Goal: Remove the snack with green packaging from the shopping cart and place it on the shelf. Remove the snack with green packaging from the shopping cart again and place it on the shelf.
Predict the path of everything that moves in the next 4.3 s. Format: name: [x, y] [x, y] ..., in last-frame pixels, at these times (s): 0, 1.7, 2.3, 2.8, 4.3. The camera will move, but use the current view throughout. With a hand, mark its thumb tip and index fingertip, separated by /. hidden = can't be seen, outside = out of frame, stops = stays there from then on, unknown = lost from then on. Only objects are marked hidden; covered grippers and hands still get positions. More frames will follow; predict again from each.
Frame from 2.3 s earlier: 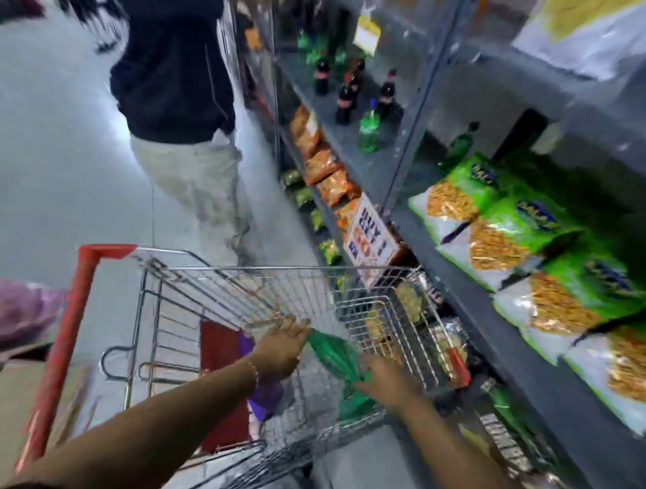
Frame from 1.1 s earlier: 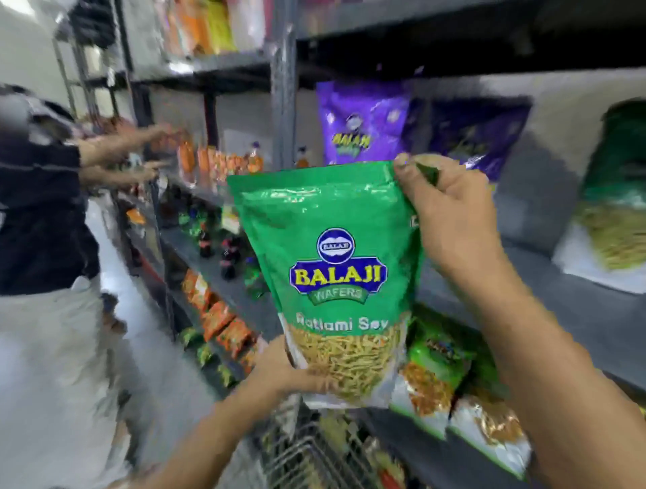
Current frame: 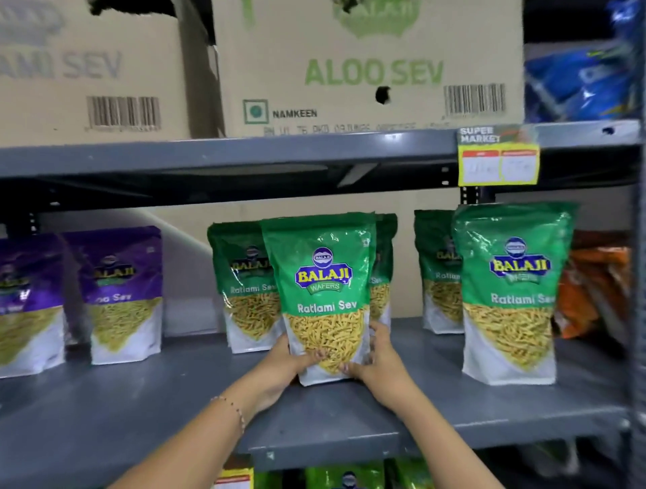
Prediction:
green Balaji Ratlami Sev pouch: [324, 297] hidden hidden [310, 305] [310, 305]
right hand: [340, 370]/[362, 326] outside outside outside/[59, 355] unknown

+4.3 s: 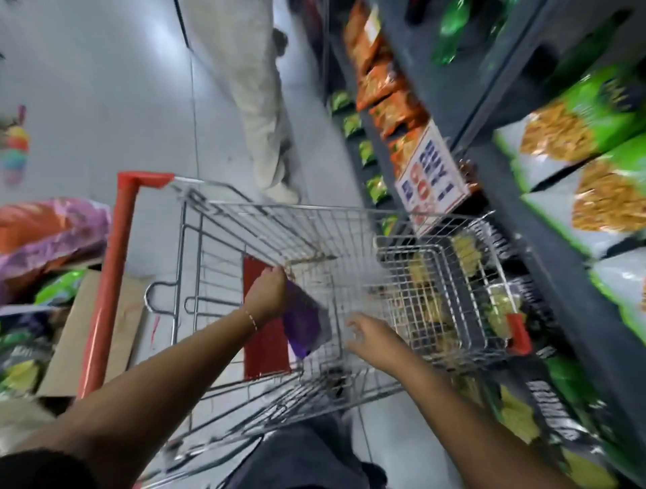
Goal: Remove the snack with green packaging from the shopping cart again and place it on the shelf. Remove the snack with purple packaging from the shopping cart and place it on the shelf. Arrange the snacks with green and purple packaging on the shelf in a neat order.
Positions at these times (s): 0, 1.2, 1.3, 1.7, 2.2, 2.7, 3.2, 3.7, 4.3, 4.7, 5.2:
purple Balaji Aloo Sev pouch: [304, 319] [444, 229] [552, 131] hidden hidden hidden hidden hidden hidden hidden hidden
left hand: [298, 296]/[283, 285] [357, 170]/[350, 150] [448, 220]/[398, 128] unknown
right hand: [344, 346]/[346, 328] [532, 137]/[535, 177] outside unknown

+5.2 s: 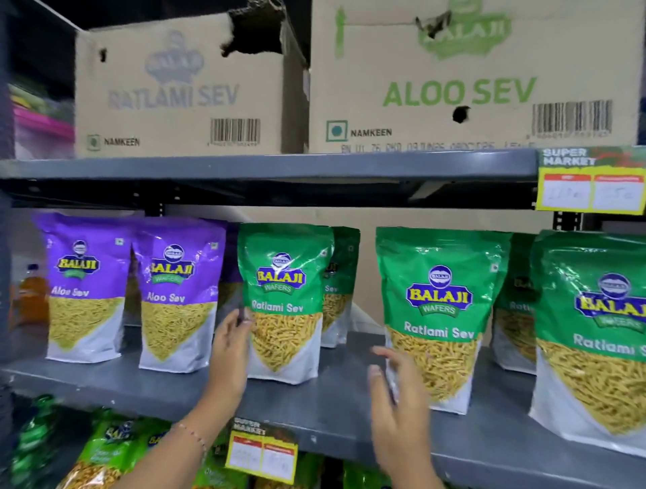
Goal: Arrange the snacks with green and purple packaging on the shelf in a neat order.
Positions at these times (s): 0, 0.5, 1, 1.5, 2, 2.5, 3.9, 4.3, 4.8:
green Balaji Ratlami Sev pouch: [284, 301] [288, 300] [303, 306] [306, 306] [306, 306] [306, 306] [306, 306] [301, 305] [297, 304]
left hand: [248, 328]/[245, 313] [262, 334]/[270, 328] [271, 347]/[279, 336] [203, 340]/[210, 329] [150, 322]/[156, 326] [159, 326]/[163, 324] [209, 349]/[209, 317] [273, 346]/[282, 336] [270, 343]/[281, 334]
right hand: [374, 367]/[376, 346] [287, 361]/[322, 328] [318, 357]/[338, 338] [330, 351]/[344, 330] [171, 355]/[192, 322] [169, 358]/[202, 323] [306, 359]/[325, 333] [307, 359]/[335, 342] [306, 361]/[335, 345]

